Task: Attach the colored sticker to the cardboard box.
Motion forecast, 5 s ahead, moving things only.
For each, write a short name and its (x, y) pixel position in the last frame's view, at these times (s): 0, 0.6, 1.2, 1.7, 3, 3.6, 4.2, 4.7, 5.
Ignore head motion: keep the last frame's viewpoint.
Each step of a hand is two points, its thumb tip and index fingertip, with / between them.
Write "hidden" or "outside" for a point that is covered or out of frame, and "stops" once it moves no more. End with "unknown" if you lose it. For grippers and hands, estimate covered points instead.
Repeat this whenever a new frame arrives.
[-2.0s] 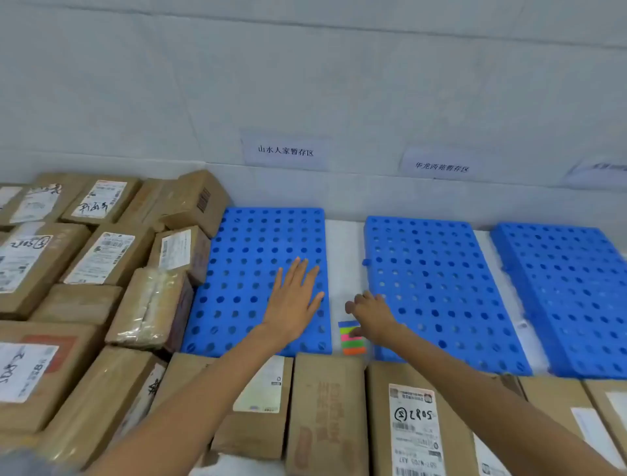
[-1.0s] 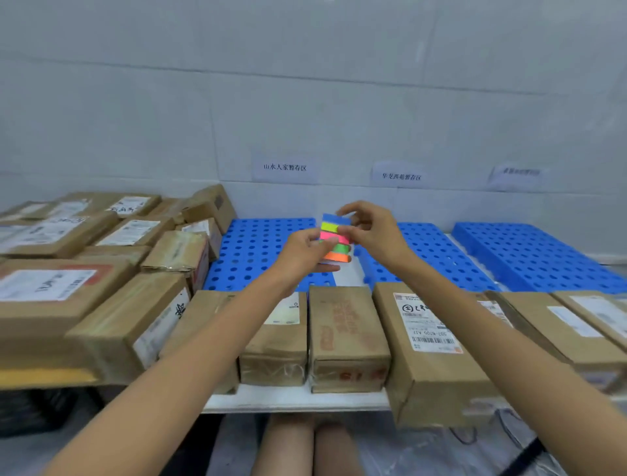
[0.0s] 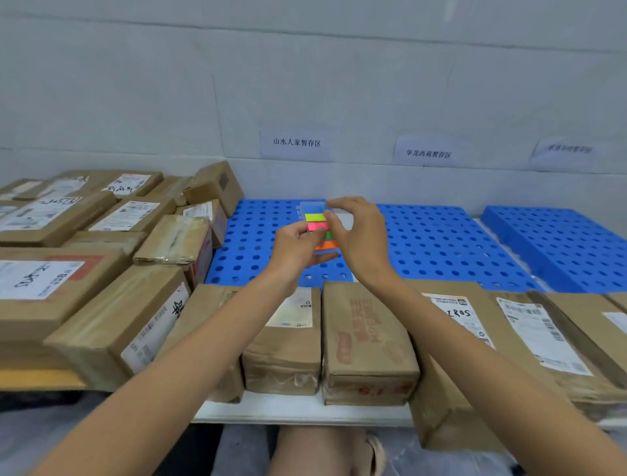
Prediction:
multicolored sticky tab pack: (317, 225) (311, 233) (272, 238) (263, 248) (282, 271) (252, 245) (190, 237) (204, 248) (234, 255)
left hand: (325, 226)/(332, 228) (311, 234)/(316, 231) (287, 222)/(278, 240) (273, 218)/(259, 236) (273, 241)/(275, 253) (240, 245)/(236, 238) (177, 240)/(168, 239) (192, 256)/(186, 255) (215, 253)/(210, 251)
right hand: (328, 209)/(328, 202) (315, 210)/(320, 215) (284, 217)/(283, 221) (267, 221)/(268, 226) (267, 246)/(268, 247) (258, 263)/(260, 263) (233, 301)/(236, 312) (208, 315)/(234, 306) (281, 243)/(284, 238)

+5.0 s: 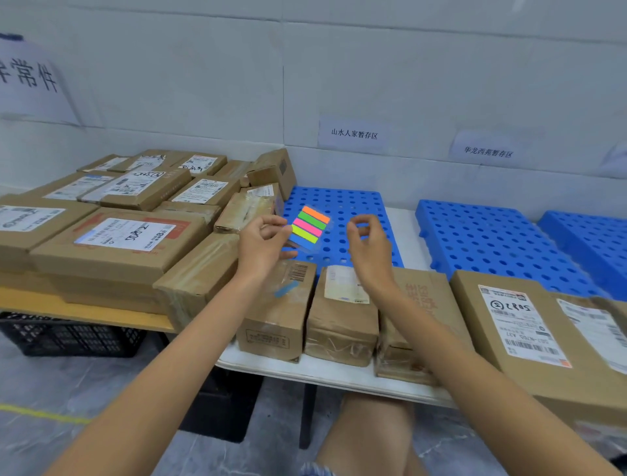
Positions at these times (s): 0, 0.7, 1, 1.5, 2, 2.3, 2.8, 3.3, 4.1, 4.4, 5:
multicolored sticky tab pack: (308, 229) (369, 253) (370, 255) (370, 261) (368, 258) (356, 244) (323, 241) (335, 245) (390, 249) (398, 255) (402, 263)
left hand: (289, 227)/(284, 224) (353, 243)/(355, 232) (355, 244)/(356, 234) (362, 238)/(369, 244) (364, 235)/(370, 244) (347, 241)/(349, 235) (310, 235)/(308, 228) (321, 237)/(320, 230) (377, 234)/(375, 227) (384, 241)/(384, 232) (390, 255)/(407, 249)
right hand: (348, 223)/(350, 219) (367, 245)/(361, 234) (370, 247)/(366, 243) (367, 246)/(363, 245) (366, 251)/(367, 253) (360, 252)/(363, 251) (357, 288)/(354, 286) (346, 290)/(351, 289) (396, 250)/(389, 238) (395, 243)/(401, 243) (405, 252)/(402, 249)

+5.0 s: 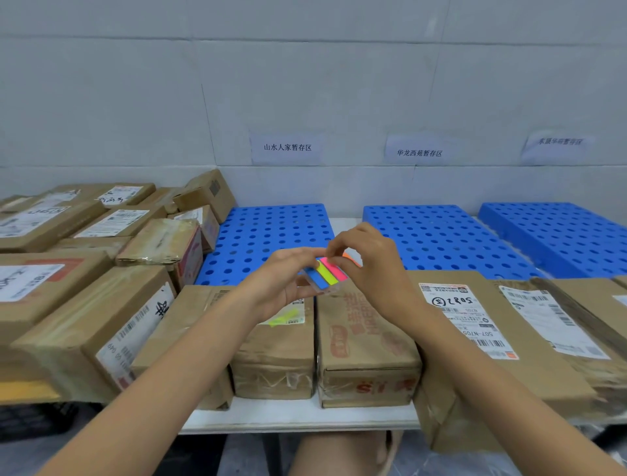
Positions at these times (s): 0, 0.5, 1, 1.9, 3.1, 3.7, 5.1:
multicolored sticky tab pack: (331, 271) (329, 277) (308, 261) (326, 278) (393, 278) (393, 289) (403, 272)
pink sticker strip: hidden hidden (341, 270) (363, 314) stops
left hand: (318, 263)/(335, 255) (324, 257)/(334, 260) (294, 247)/(297, 246) (313, 261)/(317, 260) (362, 271)/(369, 252) (373, 274)/(377, 266) (379, 266)/(377, 255)
right hand: (332, 258)/(328, 255) (328, 266)/(330, 265) (356, 266)/(361, 266) (366, 306)/(368, 302) (372, 274)/(364, 267) (372, 281)/(376, 279) (474, 306)/(476, 303)

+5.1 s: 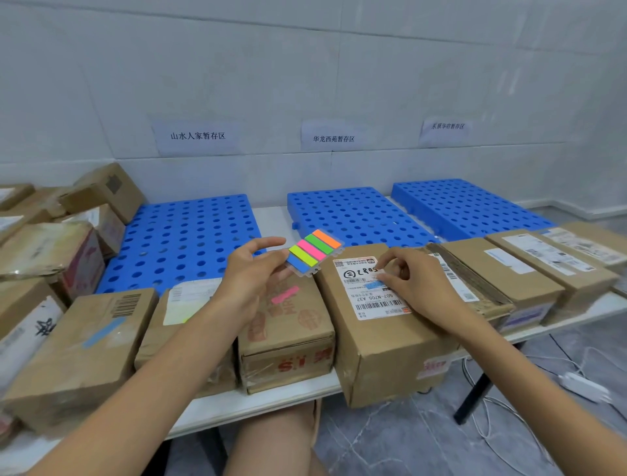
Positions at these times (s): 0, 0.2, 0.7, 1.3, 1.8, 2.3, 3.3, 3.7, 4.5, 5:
multicolored sticky tab pack: (312, 251) (320, 259) (341, 272) (345, 279) (345, 285) (338, 247) (391, 255) (398, 262) (404, 272) (419, 233)
yellow sticker strip: hidden hidden hidden hidden hidden (396, 250) (448, 283) stops
left hand: (289, 247)/(287, 238) (296, 252)/(296, 241) (320, 254)/(323, 244) (325, 260)/(329, 253) (331, 256)/(335, 254) (325, 237)/(322, 230) (376, 241)/(375, 235) (384, 242)/(382, 238) (405, 246)/(399, 244) (408, 218)/(402, 211)
right hand: (377, 273)/(379, 271) (398, 260)/(390, 260) (331, 266)/(321, 253) (334, 262)/(330, 259) (330, 272)/(334, 268) (410, 243)/(414, 239) (460, 265)/(449, 264) (392, 258)/(382, 243) (397, 253)/(402, 252) (462, 229)/(467, 230)

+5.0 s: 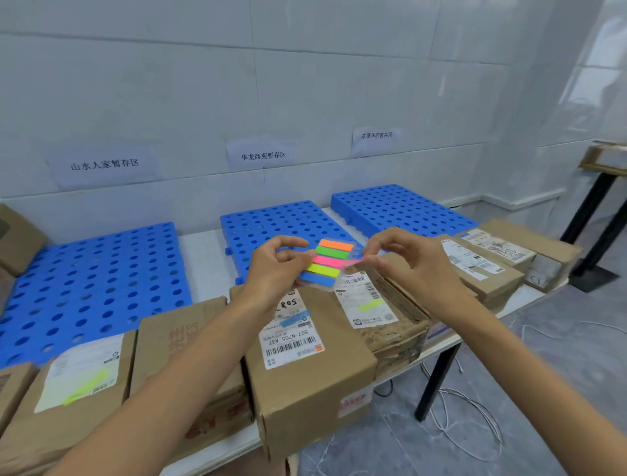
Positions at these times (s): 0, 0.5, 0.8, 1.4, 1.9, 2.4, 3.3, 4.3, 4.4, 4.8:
multicolored sticky tab pack: (327, 263) (378, 249) (383, 257) (393, 251) (390, 259) (396, 264) (368, 239) (396, 250) (396, 254) (395, 262)
pink sticker strip: (353, 262) (422, 278) stops
blue sticker strip: hidden hidden hidden hidden hidden hidden (428, 223) (467, 263) stops
left hand: (315, 249)/(310, 241) (365, 235)/(364, 230) (372, 242)/(371, 237) (376, 240)/(376, 236) (370, 266)/(367, 241) (374, 263)/(377, 247) (349, 242)/(344, 233) (373, 248)/(371, 240) stops
right hand: (362, 259)/(367, 260) (429, 269)/(426, 268) (413, 276)/(422, 269) (394, 234)/(392, 220) (374, 262)/(371, 259) (374, 261)/(380, 258) (441, 219)/(438, 220) (479, 257)/(477, 257) (477, 242)/(471, 242) (382, 257)/(371, 244)

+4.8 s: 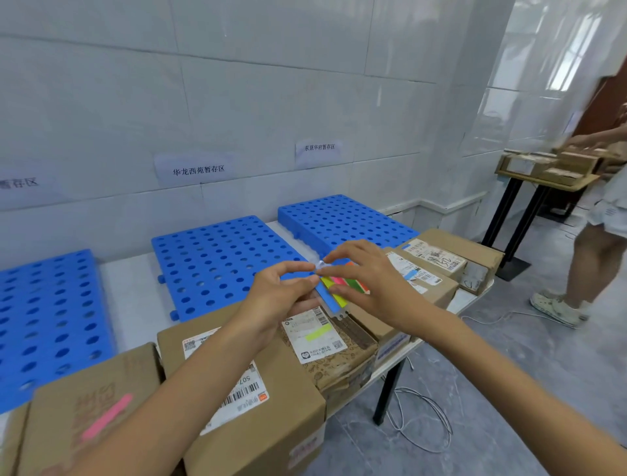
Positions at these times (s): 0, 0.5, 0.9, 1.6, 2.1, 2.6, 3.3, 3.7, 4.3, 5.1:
multicolored sticky tab pack: (340, 290) (345, 288) (366, 286) (374, 256) (381, 262) (409, 282) (463, 329) (407, 179) (379, 7) (487, 110)
yellow sticker strip: hidden hidden hidden (424, 251) (426, 259) hidden hidden (434, 263) stops
left hand: (320, 276)/(318, 266) (327, 274)/(324, 266) (363, 253)/(358, 264) (362, 244)/(358, 239) (371, 248)/(366, 244) (402, 259)/(395, 255) (450, 310)/(455, 302) (396, 168)/(403, 168) (362, 4)/(371, 14) (475, 110)/(467, 113)
right hand: (326, 285)/(316, 271) (336, 279)/(340, 277) (357, 274)/(363, 272) (433, 247)/(438, 249) (424, 259)/(439, 255) (406, 272)/(400, 259) (466, 311)/(455, 292) (407, 166)/(415, 166) outside (493, 99)/(497, 98)

